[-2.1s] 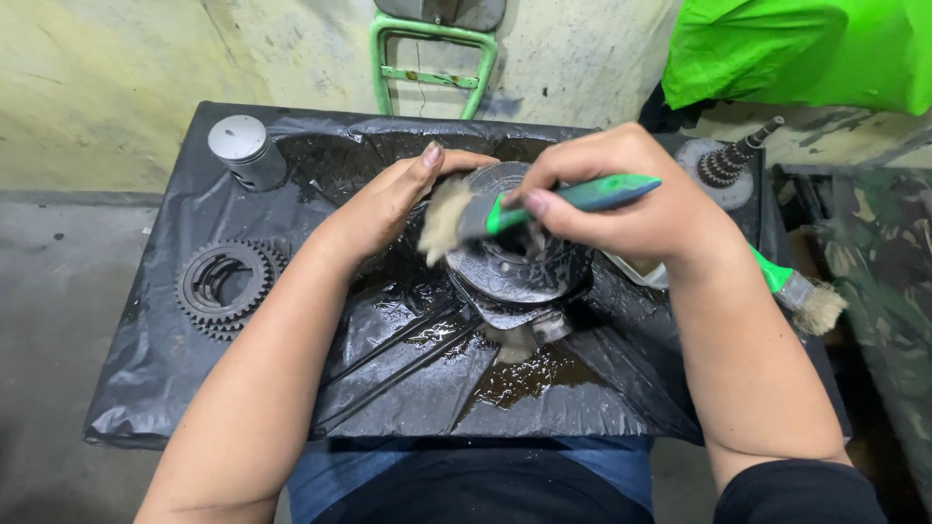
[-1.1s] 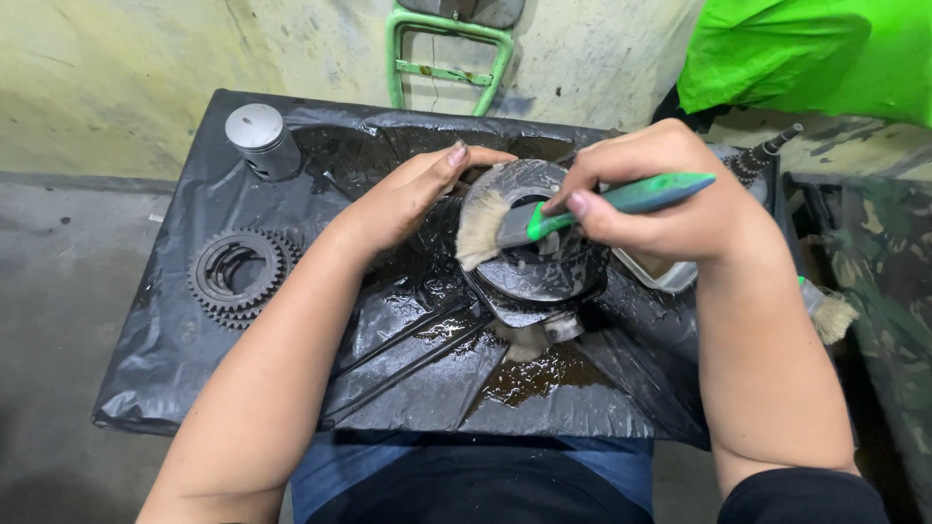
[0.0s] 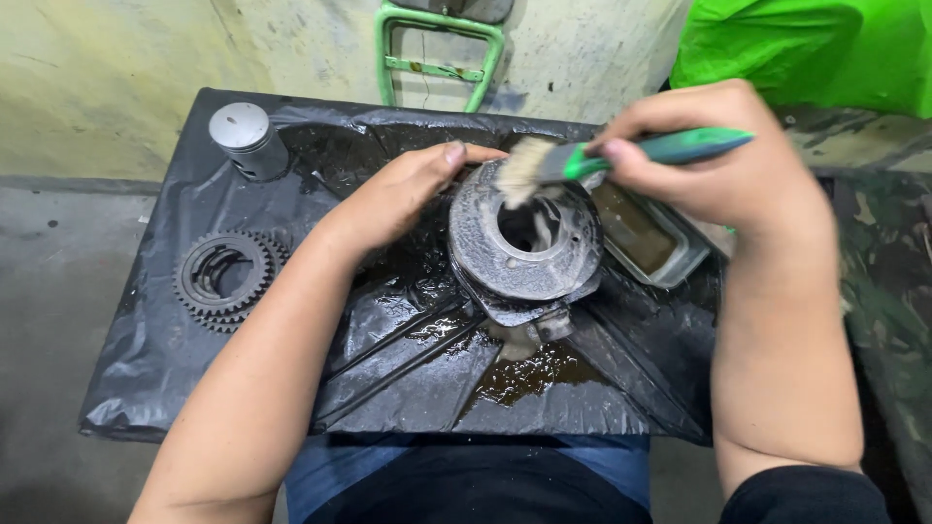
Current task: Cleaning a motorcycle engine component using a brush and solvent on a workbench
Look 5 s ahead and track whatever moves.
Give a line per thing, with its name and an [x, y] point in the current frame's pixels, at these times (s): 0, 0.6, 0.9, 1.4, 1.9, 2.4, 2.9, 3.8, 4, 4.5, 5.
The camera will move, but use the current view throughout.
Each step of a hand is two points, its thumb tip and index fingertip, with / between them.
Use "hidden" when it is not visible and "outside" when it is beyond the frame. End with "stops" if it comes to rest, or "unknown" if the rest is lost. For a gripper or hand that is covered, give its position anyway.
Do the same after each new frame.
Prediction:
green-handled paintbrush: [609, 159] [564, 181] [631, 169] [644, 165] [557, 204] [668, 215] [682, 201] [663, 208] [670, 190] [674, 188] [679, 203]
left hand: [463, 146]/[509, 162] [468, 159]/[502, 162] [479, 182]/[499, 160] [475, 174]/[503, 161] [472, 165]/[498, 165] [481, 187]/[502, 159] [477, 186]/[501, 158] [473, 184]/[496, 158] [474, 185]/[499, 160] stops
right hand: [606, 156]/[606, 161] [553, 181]/[551, 186] [628, 156]/[649, 181] [640, 155]/[647, 171] [552, 210]/[537, 206] [671, 209]/[654, 213] [676, 195]/[668, 210] [669, 205]/[658, 211] [669, 188]/[670, 199] [676, 189]/[668, 196] [681, 202]/[674, 210]

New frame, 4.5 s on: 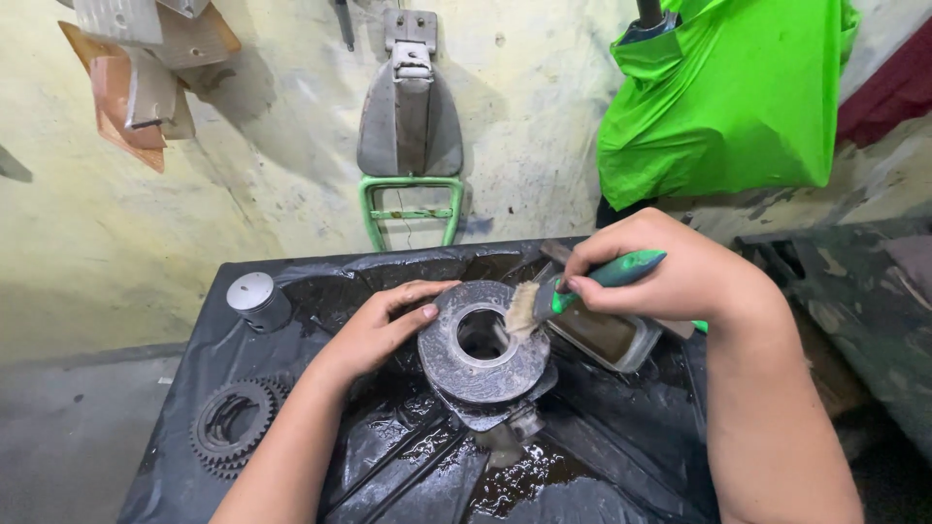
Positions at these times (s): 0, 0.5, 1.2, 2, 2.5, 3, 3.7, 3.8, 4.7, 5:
green-handled paintbrush: [580, 291] [583, 303] [575, 314] [533, 286] [496, 345] [532, 289] [484, 314] [481, 325] [581, 307] [567, 284]
right hand: [580, 292]/[578, 297] [583, 302]/[583, 308] [573, 315]/[582, 322] [526, 285]/[532, 294] [485, 338]/[489, 353] [524, 277]/[544, 291] [480, 316]/[479, 320] [476, 328]/[476, 333] [582, 303]/[581, 314] [567, 279]/[564, 285]

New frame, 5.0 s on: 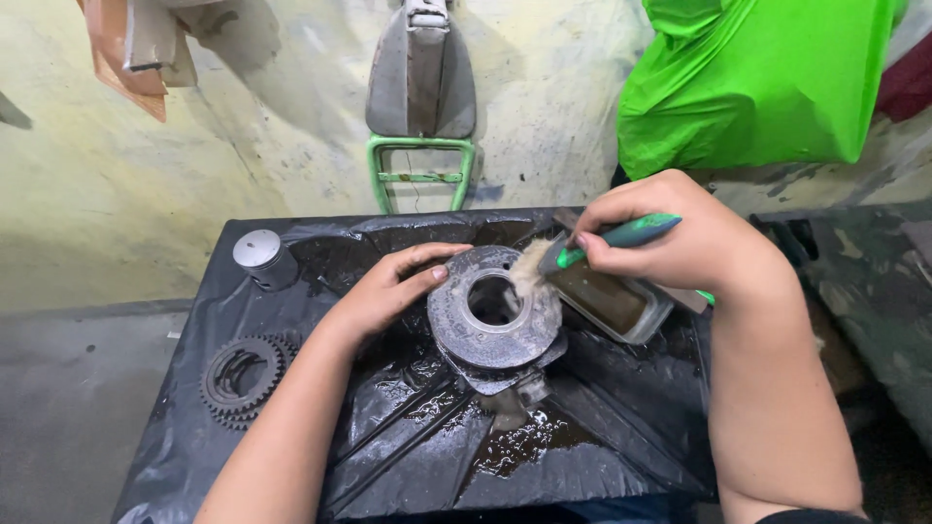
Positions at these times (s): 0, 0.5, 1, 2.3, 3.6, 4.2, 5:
green-handled paintbrush: [585, 250] [501, 280] [585, 288] [567, 245] [516, 266] [528, 254] [488, 286]
right hand: [586, 246]/[582, 252] [499, 283]/[493, 287] [588, 278]/[581, 290] [566, 245]/[565, 250] [513, 270]/[507, 271] [524, 253]/[529, 260] [483, 285]/[492, 295]

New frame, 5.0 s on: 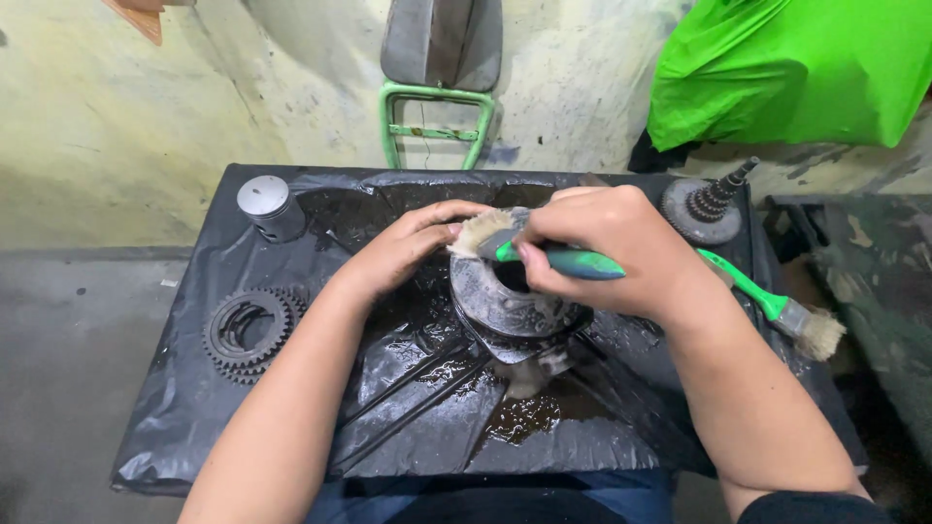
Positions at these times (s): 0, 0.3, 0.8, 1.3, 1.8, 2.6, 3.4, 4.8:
green-handled paintbrush: [527, 252] [563, 223] [563, 222] [575, 226] [591, 221] [604, 226] [615, 226] [640, 282]
right hand: [521, 250]/[530, 262] [564, 214]/[595, 230] [555, 209]/[576, 226] [567, 214]/[595, 229] [583, 207]/[603, 225] [602, 213]/[636, 228] [604, 240]/[599, 236] [629, 306]/[623, 301]

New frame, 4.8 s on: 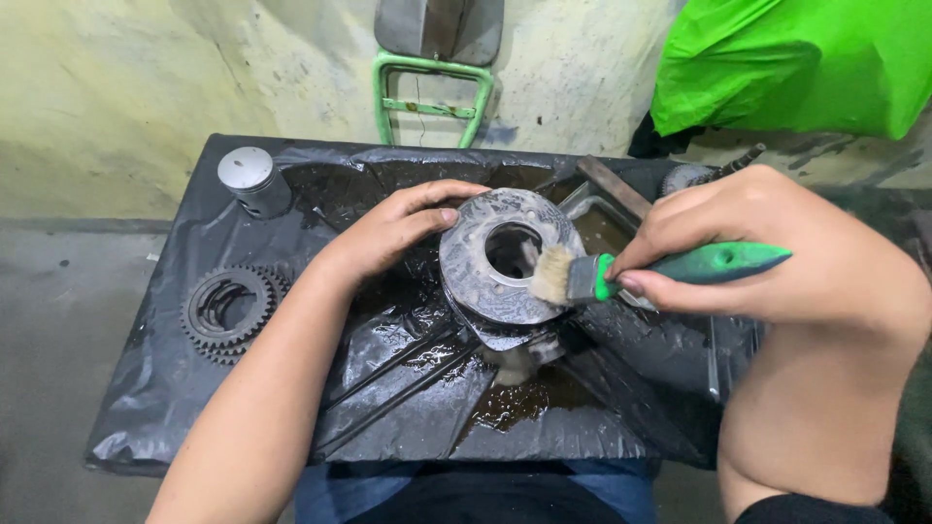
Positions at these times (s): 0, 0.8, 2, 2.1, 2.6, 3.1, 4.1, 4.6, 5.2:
green-handled paintbrush: [638, 272] [606, 210] [621, 219] [634, 240] [528, 253] [532, 217] [542, 381] [564, 379] [565, 380]
right hand: [625, 296]/[619, 292] [599, 216]/[599, 212] [614, 212]/[619, 221] [620, 231]/[631, 250] [524, 245]/[510, 252] [524, 214]/[521, 219] [554, 402]/[531, 384] [573, 410]/[556, 396] [573, 406]/[556, 396]

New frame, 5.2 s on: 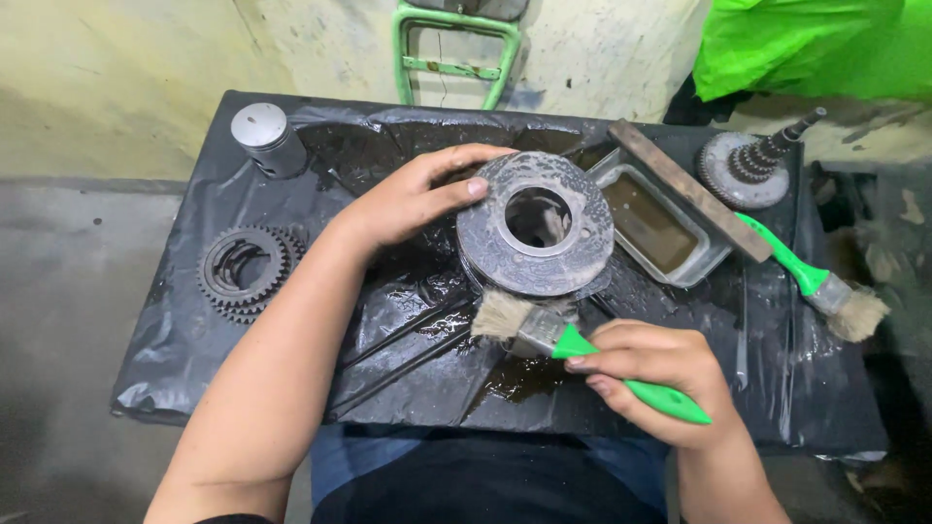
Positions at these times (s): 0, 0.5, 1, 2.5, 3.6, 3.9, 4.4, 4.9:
green-handled paintbrush: [585, 354] [679, 331] [687, 309] [685, 332] [614, 384] [658, 368] [662, 363] [648, 369]
right hand: [592, 380]/[575, 369] [691, 358]/[681, 326] [691, 323]/[689, 302] [702, 349]/[688, 327] [615, 404]/[611, 379] [670, 382]/[657, 361] [682, 376]/[664, 360] [663, 384]/[651, 364]

